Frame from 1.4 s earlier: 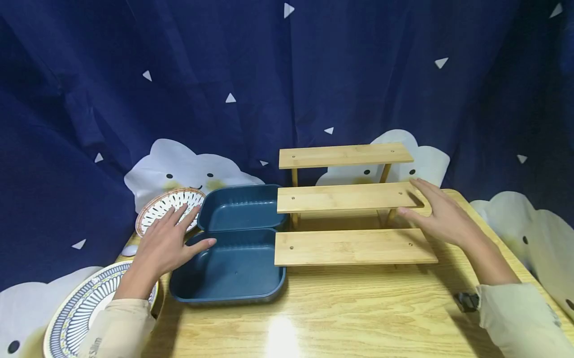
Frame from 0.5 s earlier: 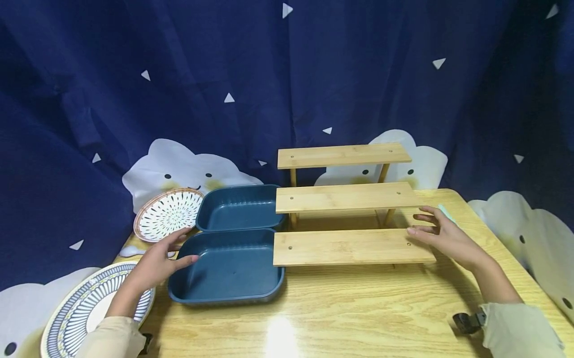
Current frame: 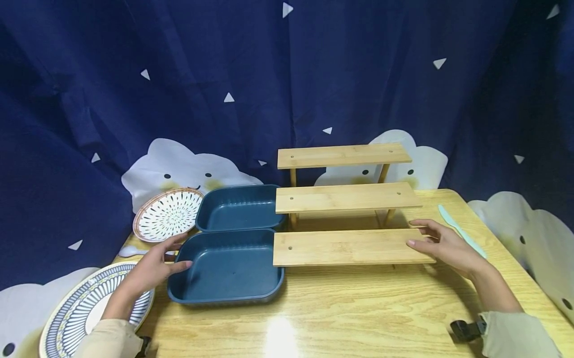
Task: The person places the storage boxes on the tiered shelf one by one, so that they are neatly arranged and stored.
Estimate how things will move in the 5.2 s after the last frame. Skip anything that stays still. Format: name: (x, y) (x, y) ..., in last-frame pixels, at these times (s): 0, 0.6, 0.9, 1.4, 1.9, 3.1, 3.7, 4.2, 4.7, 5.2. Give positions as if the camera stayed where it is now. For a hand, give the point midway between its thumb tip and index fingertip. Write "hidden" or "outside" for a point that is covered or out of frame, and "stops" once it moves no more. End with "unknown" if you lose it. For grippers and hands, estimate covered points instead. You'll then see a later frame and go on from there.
dark teal plastic storage box: (228, 266) (228, 266) (226, 267) (224, 267) (216, 263) (220, 218) (238, 203) (265, 191) (297, 182) (314, 173)
left hand: (193, 248) (187, 252) (188, 252) (183, 247) (171, 243) (167, 209) (185, 191) (211, 174) (242, 164) (261, 154)
right hand: (412, 231) (420, 236) (425, 240) stops

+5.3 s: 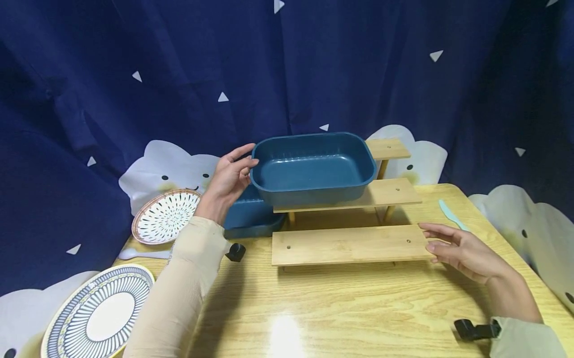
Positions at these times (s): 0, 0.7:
dark teal plastic storage box: (313, 169) (323, 157)
left hand: (258, 152) (270, 142)

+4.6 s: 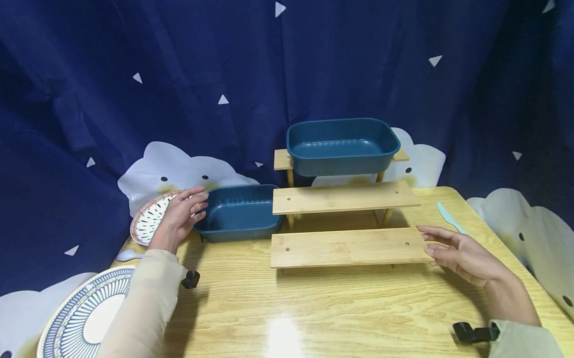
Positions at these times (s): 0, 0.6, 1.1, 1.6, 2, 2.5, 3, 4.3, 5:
dark teal plastic storage box: (239, 213) (239, 213) (239, 213) (238, 213) (235, 214) (222, 216) (216, 218) (212, 228) (236, 248)
left hand: (209, 191) (197, 204) (203, 213) (200, 212) (194, 208) (179, 210) (170, 213) (161, 227) (184, 238)

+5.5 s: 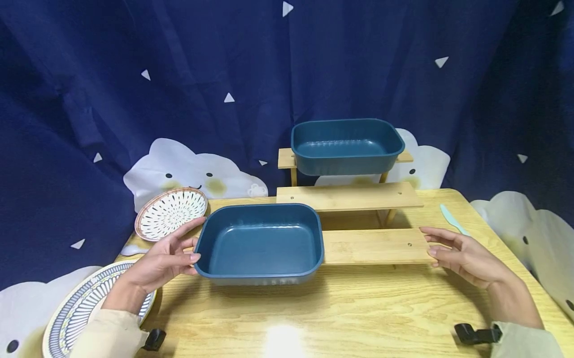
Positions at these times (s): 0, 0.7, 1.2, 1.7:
dark teal plastic storage box: (259, 245) (287, 244) (310, 244) (324, 244)
left hand: (204, 237) (231, 236) (253, 235) (265, 235)

